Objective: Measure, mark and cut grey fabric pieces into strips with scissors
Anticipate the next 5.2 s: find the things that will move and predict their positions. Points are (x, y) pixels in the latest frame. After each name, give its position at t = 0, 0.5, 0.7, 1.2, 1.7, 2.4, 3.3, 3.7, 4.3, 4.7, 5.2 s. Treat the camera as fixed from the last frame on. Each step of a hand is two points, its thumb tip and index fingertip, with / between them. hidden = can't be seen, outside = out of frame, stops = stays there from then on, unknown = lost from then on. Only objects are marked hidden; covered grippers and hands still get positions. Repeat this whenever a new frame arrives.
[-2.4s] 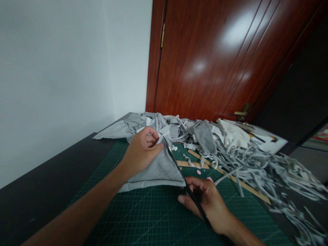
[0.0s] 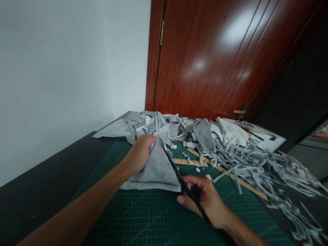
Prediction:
grey fabric piece: (154, 169) (154, 171) (155, 170) (156, 165) (156, 165) (157, 162) (156, 167) (156, 167) (157, 165) (156, 168) (158, 166)
left hand: (156, 140)/(157, 147) (159, 141)/(160, 149) (164, 146)/(165, 149) (163, 138)/(160, 138) (159, 136)/(160, 132) (155, 133)/(149, 148) (159, 137)/(151, 152) (162, 139)/(157, 150) (161, 137)/(163, 139) stops

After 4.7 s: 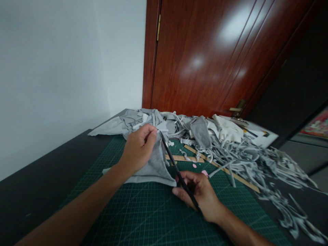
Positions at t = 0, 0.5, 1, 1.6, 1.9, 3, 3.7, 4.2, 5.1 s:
black scissors: (178, 173) (180, 176) (179, 175) (178, 175) (178, 174) (177, 175) (177, 174) (177, 174) (184, 166)
left hand: (156, 132)/(157, 137) (157, 134)/(158, 136) (155, 131)/(153, 144) (159, 134)/(154, 148) (160, 135)/(155, 149) (157, 132)/(151, 147) (157, 132)/(152, 147) (159, 134)/(154, 148) (154, 129)/(151, 143)
right hand: (169, 196)/(175, 190) (169, 195)/(178, 192) (171, 193)/(175, 190) (169, 199)/(175, 188) (169, 200)/(174, 190) (169, 203)/(175, 190) (168, 196)/(173, 188) (167, 199)/(173, 189) (173, 178)/(178, 176)

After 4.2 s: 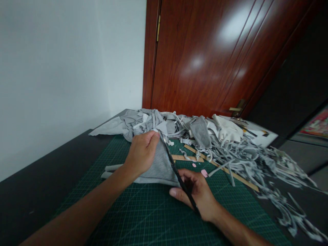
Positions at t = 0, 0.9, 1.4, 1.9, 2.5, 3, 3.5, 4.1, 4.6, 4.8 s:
black scissors: (176, 174) (183, 166) (182, 155) (194, 113) (191, 107) (189, 122) (187, 143) (190, 146) stops
grey fabric piece: (155, 168) (155, 161) (154, 150) (164, 142) (172, 148) (166, 151) (172, 152) (178, 165) stops
left hand: (158, 134)/(154, 148) (154, 129)/(151, 143) (148, 117)/(147, 126) (173, 144)/(168, 128) (165, 156)/(168, 141) (166, 144)/(165, 138) (174, 158)/(176, 145) (181, 159)/(176, 147) (173, 151)/(174, 141) (172, 160)/(177, 144)
right hand: (167, 198)/(173, 188) (173, 178)/(178, 175) (163, 174)/(171, 161) (177, 129)/(184, 125) (181, 118)/(186, 118) (179, 126)/(184, 126) (177, 157)/(182, 149) (182, 160)/(185, 150) (184, 158)/(188, 153) (183, 157)/(187, 152)

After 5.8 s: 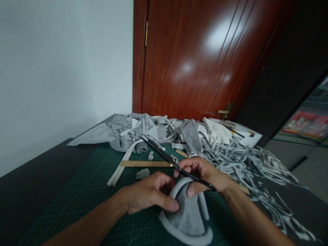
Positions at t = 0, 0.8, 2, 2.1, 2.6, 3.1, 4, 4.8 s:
black scissors: (175, 165) (182, 149) (176, 152) (176, 151) (171, 154) (179, 156) (178, 158) (168, 166)
grey fabric piece: (187, 212) (164, 168) (162, 184) (163, 185) (157, 176) (159, 177) (156, 173) (149, 167)
left hand: (181, 216)/(183, 203) (170, 161)/(168, 155) (166, 182)/(170, 168) (170, 182)/(172, 168) (172, 161)/(167, 158) (172, 166)/(168, 157) (167, 159)/(160, 156) (161, 152)/(156, 156)
right hand: (187, 202)/(175, 178) (168, 168)/(177, 155) (168, 171)/(172, 160) (167, 170)/(172, 160) (160, 180)/(170, 162) (166, 174)/(171, 162) (165, 179)/(172, 163) (155, 191)/(164, 173)

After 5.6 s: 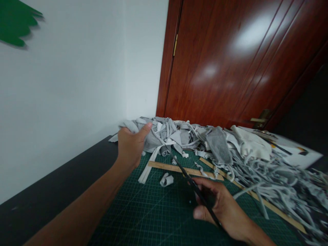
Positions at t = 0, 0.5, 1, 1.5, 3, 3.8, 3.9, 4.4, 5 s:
grey fabric piece: (143, 137) (154, 137) (155, 140) (155, 140) (155, 140) (158, 143) (158, 143) (159, 143) (160, 145)
left hand: (155, 122)/(151, 128) (166, 132)/(164, 136) (168, 133)/(164, 136) (167, 133)/(164, 137) (168, 135)/(164, 139) unknown
right hand: (190, 215)/(185, 191) (189, 214)/(184, 186) (193, 219)/(187, 196) (194, 222)/(187, 198) (187, 221)/(189, 204) (185, 222)/(189, 203) (186, 222)/(189, 203) (188, 222)/(187, 200) (184, 224)/(187, 202)

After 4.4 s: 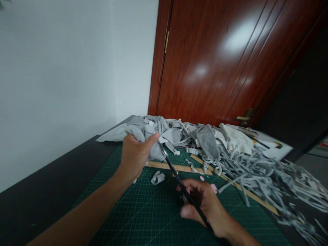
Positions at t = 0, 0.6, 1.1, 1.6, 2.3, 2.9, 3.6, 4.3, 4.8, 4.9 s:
grey fabric piece: (149, 141) (150, 143) (150, 143) (151, 143) (152, 146) (152, 145) (152, 145) (154, 149) stops
right hand: (177, 218)/(177, 197) (174, 220)/(177, 199) (173, 220)/(177, 201) (172, 220)/(177, 199) (172, 218)/(177, 200) (171, 217)/(176, 201) (172, 224)/(176, 200) (168, 216)/(175, 205) (169, 213)/(175, 203) (169, 215)/(175, 203)

